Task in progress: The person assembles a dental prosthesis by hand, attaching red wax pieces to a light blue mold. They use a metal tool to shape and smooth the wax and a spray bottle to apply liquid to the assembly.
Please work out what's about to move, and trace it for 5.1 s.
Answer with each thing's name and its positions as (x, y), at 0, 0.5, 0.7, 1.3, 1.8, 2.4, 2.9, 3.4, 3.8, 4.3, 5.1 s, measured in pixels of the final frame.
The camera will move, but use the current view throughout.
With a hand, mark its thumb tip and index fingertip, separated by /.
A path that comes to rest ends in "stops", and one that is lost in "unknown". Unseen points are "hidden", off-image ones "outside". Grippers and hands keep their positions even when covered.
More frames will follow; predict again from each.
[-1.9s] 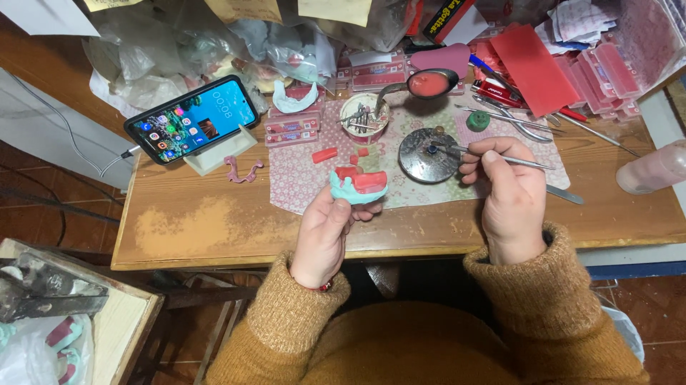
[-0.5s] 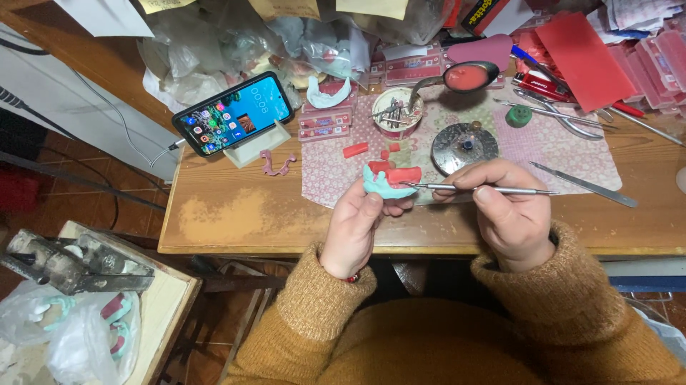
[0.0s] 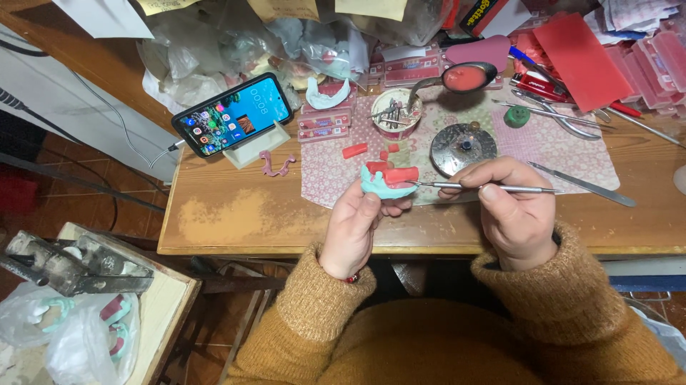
light blue dental mold with red wax: (388, 183) (382, 183) (378, 181) (374, 177) (362, 156) (350, 150) (350, 150) (344, 150) (339, 151) (338, 148) (348, 158)
metal wax carving tool: (486, 187) (560, 124) (550, 164) (531, 156) stops
translucent spray bottle with pink liquid: (681, 180) (681, 180) (681, 180) (681, 180) (592, 203) (318, 262) (319, 257) (308, 252) (296, 251) (296, 240) outside
short red wax block: (376, 167) (372, 166) (368, 166) (361, 164) hidden hidden hidden hidden hidden hidden hidden
left hand: (371, 193)/(396, 179) (367, 192)/(390, 179) (363, 193)/(384, 173) (369, 195)/(371, 159) (378, 177)/(329, 133) (364, 164)/(315, 148) (363, 164)/(315, 151) (364, 162)/(310, 151) (362, 162)/(302, 149) (354, 161)/(301, 144) (382, 174)/(322, 153)
right hand: (486, 190)/(471, 183) (560, 199)/(561, 113) (556, 157)/(548, 144) outside (541, 185)/(590, 160) (386, 223)/(410, 174) (386, 222)/(405, 174) (384, 219)/(404, 172) (373, 218)/(395, 173) (372, 214)/(393, 169) outside

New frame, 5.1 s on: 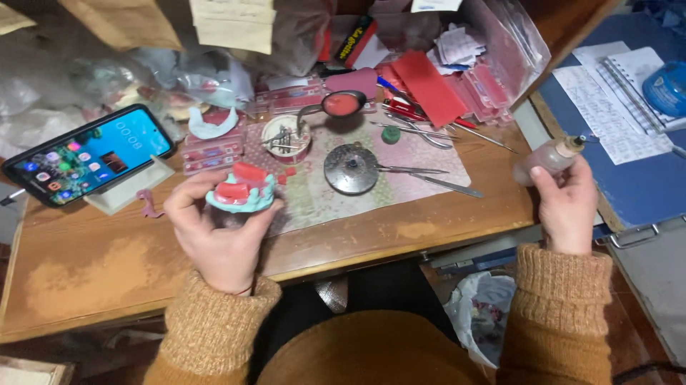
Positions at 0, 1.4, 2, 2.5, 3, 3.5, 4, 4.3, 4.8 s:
light blue dental mold with red wax: (241, 191) (267, 190) (269, 193) (268, 195) (265, 193) (267, 190) (266, 194) stops
metal wax carving tool: (413, 170) (398, 161) (405, 158) (406, 165) stops
translucent spray bottle with pink liquid: (549, 159) (475, 188) stops
left hand: (280, 203)/(211, 189) (291, 204)/(234, 187) (292, 207)/(239, 189) (292, 210)/(235, 190) (292, 210)/(234, 190) (293, 210)/(237, 189) (293, 208)/(238, 192) (295, 210)/(239, 191) (298, 211)/(240, 190)
right hand: (537, 169)/(558, 149) (392, 160)/(385, 148) (407, 149)/(389, 149) (411, 151)/(392, 158) (410, 149)/(392, 156) (413, 147)/(395, 153) (411, 148)/(394, 154) stops

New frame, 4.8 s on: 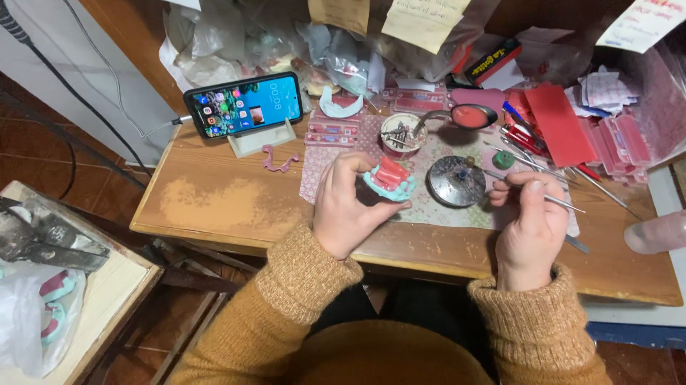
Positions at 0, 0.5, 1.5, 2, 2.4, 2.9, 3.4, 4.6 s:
light blue dental mold with red wax: (389, 181) (389, 182) (382, 180) (392, 193) (390, 198) (395, 210) (393, 218) (385, 217)
metal wax carving tool: (527, 190) (438, 213) (551, 171) (512, 193) hidden hidden hidden (511, 197)
short red wax block: hidden hidden hidden (397, 192) (397, 201) (397, 211) (412, 192) (394, 195)
left hand: (406, 203)/(366, 168) (399, 204)/(365, 162) (399, 205)/(364, 163) (392, 224)/(381, 159) (381, 225)/(393, 164) (377, 234)/(405, 178) (374, 237)/(407, 186) (381, 240)/(400, 188)
right hand: (538, 181)/(515, 180) (442, 206)/(427, 199) (542, 208)/(558, 155) (508, 201)/(508, 191) (417, 212)/(409, 197) (408, 221)/(399, 202) (411, 202)/(418, 187) (394, 205)/(391, 185)

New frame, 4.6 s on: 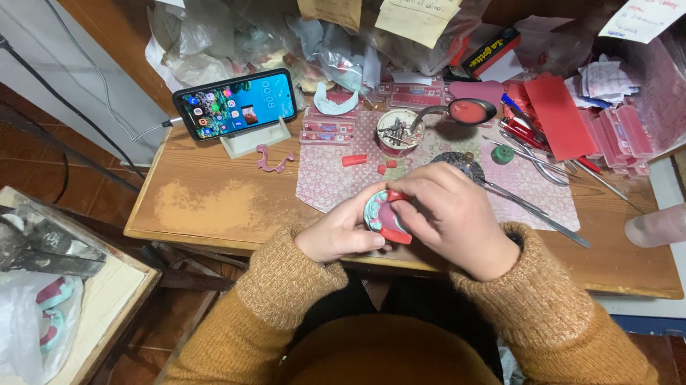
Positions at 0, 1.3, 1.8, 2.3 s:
light blue dental mold with red wax: (386, 217) (385, 227) (385, 226) (373, 224)
short red wax block: (396, 196) (395, 208) (399, 208) (386, 206)
left hand: (382, 242)/(401, 187) (380, 252)/(404, 203) (371, 252)/(407, 199) (374, 207)/(393, 196)
right hand: (396, 206)/(393, 185) (390, 215)/(388, 195) (395, 222)/(404, 193) (385, 216)/(393, 201)

